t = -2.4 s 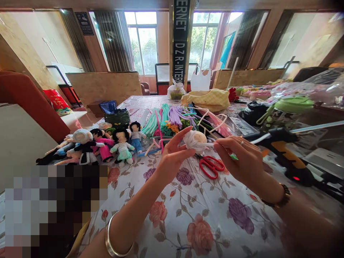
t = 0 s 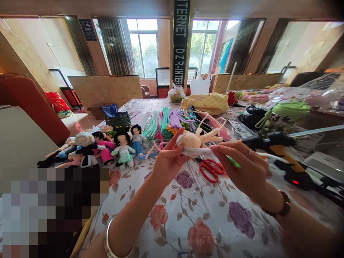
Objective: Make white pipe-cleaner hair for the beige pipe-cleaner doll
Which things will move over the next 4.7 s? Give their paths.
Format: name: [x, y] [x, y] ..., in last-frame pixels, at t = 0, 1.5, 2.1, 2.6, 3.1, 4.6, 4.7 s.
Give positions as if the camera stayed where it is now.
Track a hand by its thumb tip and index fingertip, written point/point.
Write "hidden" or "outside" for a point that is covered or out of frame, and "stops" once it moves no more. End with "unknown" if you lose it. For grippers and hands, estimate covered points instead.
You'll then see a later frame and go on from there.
beige pipe-cleaner doll: [193, 142] [198, 144] [200, 147] [202, 145] [203, 142] [202, 147] [202, 147]
left hand: [184, 146]/[180, 125] [197, 153]/[192, 130] [199, 151]/[193, 130] [201, 151]/[196, 132] [199, 154]/[198, 135] [199, 150]/[196, 137] [201, 150]/[196, 139]
right hand: [216, 153]/[211, 151] [213, 154]/[214, 155] [213, 150]/[213, 155] [212, 153]/[213, 158] [210, 159]/[211, 160] [215, 153]/[215, 152] [215, 153]/[214, 153]

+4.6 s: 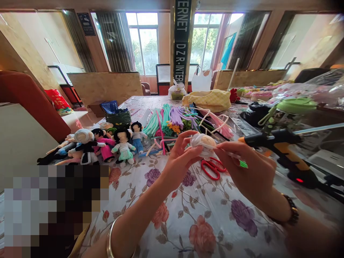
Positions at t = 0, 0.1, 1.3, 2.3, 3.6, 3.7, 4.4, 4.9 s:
beige pipe-cleaner doll: [204, 144] [204, 144] [204, 144] [202, 144] [188, 140] [188, 140] [197, 142] [203, 145]
white pipe cleaner: [212, 148] [212, 148] [207, 152] [216, 148] [216, 144] [216, 145] [220, 144] [215, 148]
left hand: [202, 147]/[198, 134] [203, 147]/[198, 136] [204, 149]/[198, 144] [202, 146]/[197, 142] [185, 137]/[180, 136] [185, 137]/[180, 135] [196, 142]/[190, 139] [203, 147]/[197, 146]
right hand: [217, 150]/[218, 149] [218, 150]/[216, 150] [212, 154]/[209, 154] [219, 148]/[216, 151] [207, 153]/[205, 157] [205, 154]/[206, 157] [211, 150]/[208, 148] [212, 152]/[209, 150]

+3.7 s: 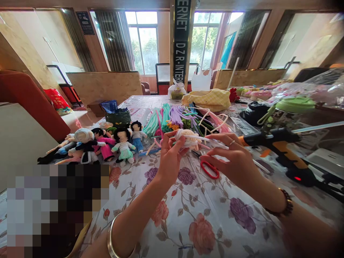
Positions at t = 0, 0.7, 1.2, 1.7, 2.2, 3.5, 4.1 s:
beige pipe-cleaner doll: [188, 139] [197, 141] [203, 144] [205, 144] [202, 144] stops
white pipe cleaner: [215, 144] [219, 143] [215, 147] [219, 150] [212, 146] [209, 145] [209, 145]
left hand: [185, 136]/[180, 135] [195, 141]/[190, 138] [203, 146]/[196, 145] [202, 146]/[199, 141] [210, 155]/[202, 135] [206, 152]/[199, 135] [207, 152]/[202, 134]
right hand: [205, 153]/[205, 156] [211, 149]/[208, 147] [211, 150]/[208, 149] [210, 155]/[204, 154] [214, 148]/[208, 144] [219, 150]/[207, 145] [218, 149]/[205, 145]

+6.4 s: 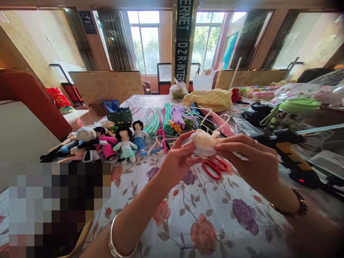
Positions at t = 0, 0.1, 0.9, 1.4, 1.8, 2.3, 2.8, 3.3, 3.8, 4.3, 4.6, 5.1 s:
beige pipe-cleaner doll: [204, 142] [204, 142] [202, 144] [201, 145] [201, 145] [200, 144] [198, 142] stops
right hand: [219, 150]/[216, 149] [218, 150]/[217, 149] [217, 148]/[217, 150] [216, 149]/[215, 151] [216, 150]/[214, 152] [214, 150]/[214, 153] [215, 148]/[211, 148] [218, 147]/[215, 144] [217, 148]/[214, 145] [215, 149]/[211, 149] [214, 150]/[210, 151] [214, 152]/[208, 151]

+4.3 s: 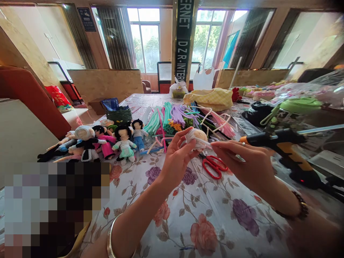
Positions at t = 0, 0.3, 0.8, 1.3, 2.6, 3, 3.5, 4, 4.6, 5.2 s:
beige pipe-cleaner doll: [198, 138] [198, 139] [199, 139] [200, 139] [201, 144] [201, 145] [201, 145] [202, 145] [200, 142] [198, 146]
white pipe cleaner: [207, 145] [206, 145] [204, 146] [205, 147] [208, 147] [208, 147] [207, 148] [209, 148] [208, 150] [204, 153]
left hand: [196, 139]/[194, 131] [196, 139]/[193, 131] [194, 140]/[192, 130] [194, 141]/[191, 130] [191, 142]/[190, 134] [191, 143]/[190, 135] [190, 144]/[191, 136] [192, 144]/[192, 133] [193, 142]/[193, 131] [188, 141]/[193, 132]
right hand: [216, 149]/[211, 149] [215, 150]/[210, 151] [215, 152]/[209, 151] [215, 153]/[209, 151] [215, 150]/[215, 153] [215, 149]/[215, 152] [214, 150]/[216, 152] [215, 150]/[216, 153] [214, 151]/[214, 153] [209, 156]/[209, 159]

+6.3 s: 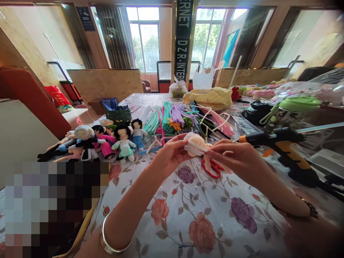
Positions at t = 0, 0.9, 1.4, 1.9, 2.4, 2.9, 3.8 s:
beige pipe-cleaner doll: [197, 145] [198, 145] [201, 139] [207, 141] [207, 141] [195, 138] [171, 168]
white pipe cleaner: [203, 149] [203, 150] [207, 146] [216, 148] [216, 148] [216, 143] [200, 153]
left hand: [188, 141]/[190, 135] [188, 141]/[190, 135] [195, 138]/[192, 130] [201, 153]/[202, 142] [203, 153]/[202, 143] [195, 141]/[191, 133] [171, 144]/[172, 149]
right hand: [209, 153]/[206, 158] [209, 153]/[209, 158] [211, 148]/[213, 153] [215, 147]/[218, 154] [216, 146]/[218, 153] [222, 137]/[222, 141] [208, 159]/[210, 166]

